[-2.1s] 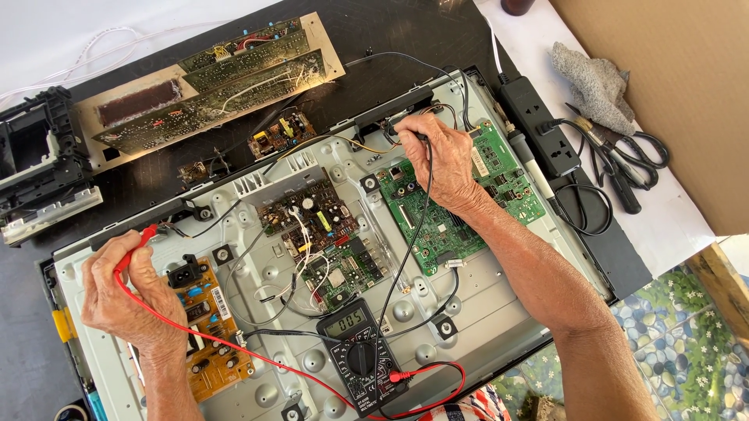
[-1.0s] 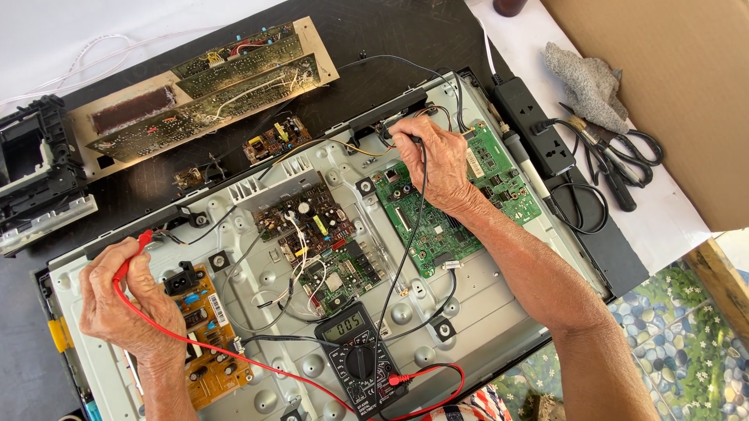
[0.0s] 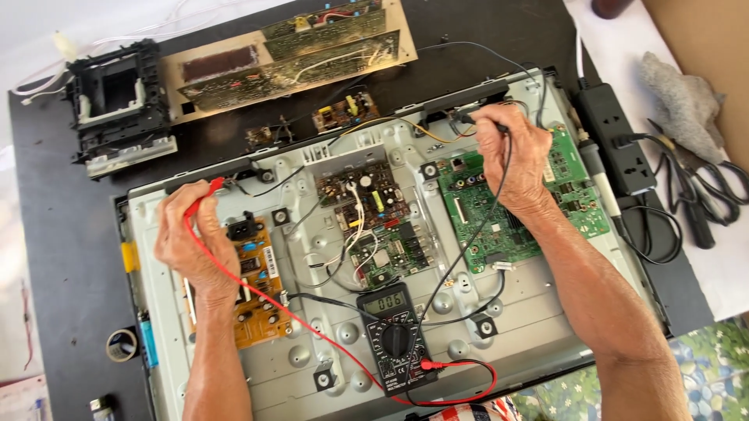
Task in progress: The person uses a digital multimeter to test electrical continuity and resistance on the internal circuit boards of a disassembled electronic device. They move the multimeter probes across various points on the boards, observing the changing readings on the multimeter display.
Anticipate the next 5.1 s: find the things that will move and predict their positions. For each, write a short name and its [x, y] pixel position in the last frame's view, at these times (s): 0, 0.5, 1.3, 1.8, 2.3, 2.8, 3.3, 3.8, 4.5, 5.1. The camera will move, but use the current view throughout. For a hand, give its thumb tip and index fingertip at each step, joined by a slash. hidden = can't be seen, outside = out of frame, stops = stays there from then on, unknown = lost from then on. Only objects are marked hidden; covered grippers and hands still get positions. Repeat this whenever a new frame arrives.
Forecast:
left hand: [204, 192]/[205, 187] [208, 191]/[211, 187] [212, 193]/[213, 188] [214, 191]/[216, 190] [215, 190]/[216, 187] [214, 189]/[218, 187] [218, 191]/[219, 188] [217, 190]/[220, 186] [214, 188]/[218, 184] [207, 192]/[208, 189]
right hand: [481, 118]/[475, 118] [483, 114]/[477, 115] [480, 117]/[475, 119] [486, 117]/[479, 116] [482, 119]/[475, 117] [482, 115]/[474, 114] [476, 119]/[470, 119] [486, 116]/[480, 114] [488, 108]/[478, 112] [496, 108]/[487, 111]

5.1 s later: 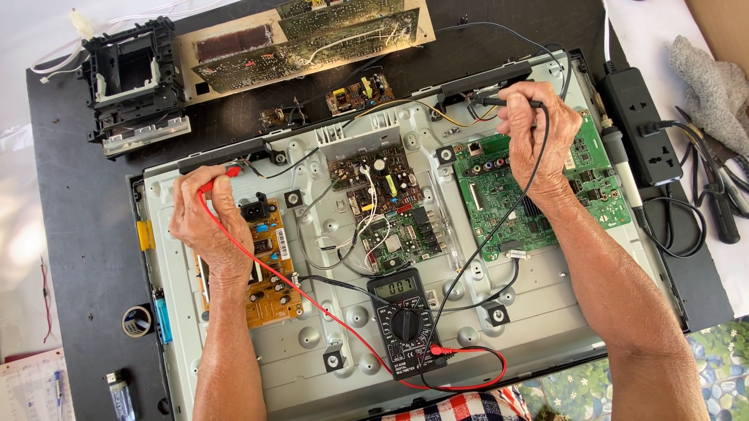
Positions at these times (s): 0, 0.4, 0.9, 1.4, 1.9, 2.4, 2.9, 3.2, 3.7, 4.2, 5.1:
black multimeter probe: [508, 102] [505, 107] [505, 107] [502, 105] [501, 104] [496, 107] [499, 111] [491, 107] [500, 108] stops
left hand: [219, 173]/[220, 170] [223, 172]/[224, 169] [231, 175]/[230, 171] [226, 171]/[227, 170] [225, 174]/[227, 171] [233, 172]/[234, 171] [236, 173]/[237, 171] [234, 173]/[234, 170] [233, 174]/[234, 173] [233, 174]/[234, 174] [223, 175]/[226, 174]
right hand: [516, 91]/[505, 95] [513, 95]/[502, 102] [510, 96]/[501, 101] [506, 100]/[498, 97] [507, 99]/[499, 97] [490, 100]/[486, 104] [518, 106]/[502, 117] [496, 111]/[489, 102] [495, 101]/[490, 99] [489, 102]/[485, 103] [500, 99]/[493, 104]

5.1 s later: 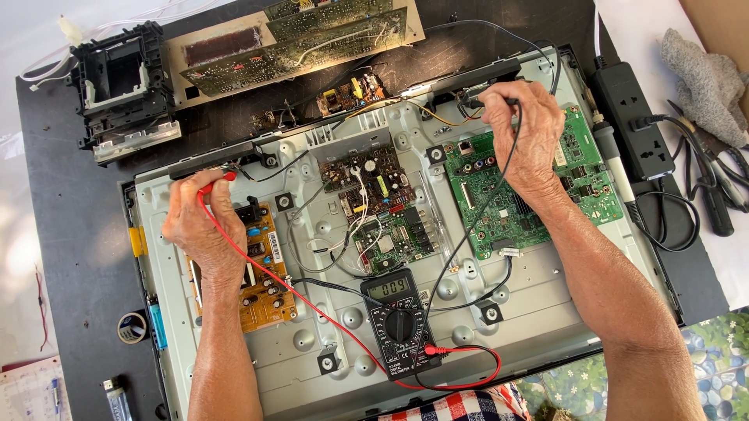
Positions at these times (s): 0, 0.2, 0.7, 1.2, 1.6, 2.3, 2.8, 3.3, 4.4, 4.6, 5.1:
right hand: [491, 91]/[485, 97] [482, 93]/[474, 99] [483, 91]/[474, 95] [492, 94]/[484, 97] [484, 96]/[478, 99] [489, 95]/[481, 96] [499, 94]/[488, 97] [497, 94]/[488, 96] [491, 98]/[481, 94] [491, 99]/[482, 95] [476, 102]/[474, 98]

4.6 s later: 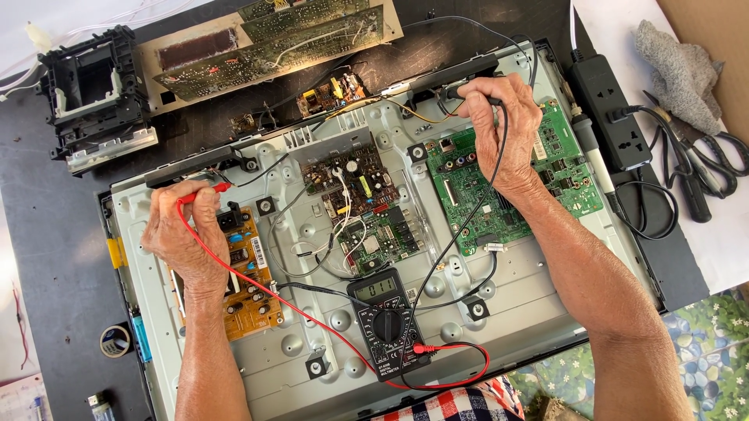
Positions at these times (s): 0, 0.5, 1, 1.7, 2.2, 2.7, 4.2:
red multimeter probe: [206, 193] [207, 192] [206, 189] [201, 189] [197, 190] [199, 189] [183, 192]
left hand: [199, 186]/[204, 191] [202, 182]/[204, 187] [200, 181]/[202, 188] [198, 177]/[201, 182] [193, 179]/[199, 185] [196, 180]/[200, 183] [183, 182]/[184, 184]

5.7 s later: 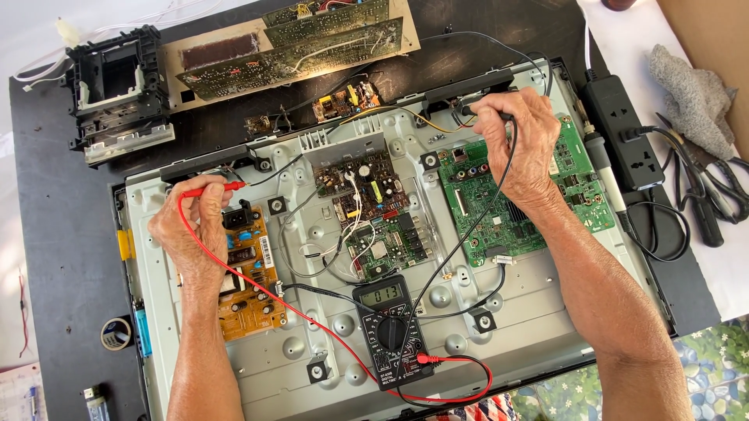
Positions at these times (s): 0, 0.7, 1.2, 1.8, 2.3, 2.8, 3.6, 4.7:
black multimeter probe: [487, 112] [471, 124] [488, 113] [500, 105] [493, 106] [492, 103] [489, 103] [494, 108]
right hand: [482, 105]/[475, 110] [458, 124]/[461, 125] [490, 102]/[475, 110] [514, 85]/[493, 102] [492, 96]/[480, 107] [482, 100]/[480, 104] [479, 99]/[483, 96] [484, 98]/[488, 102]

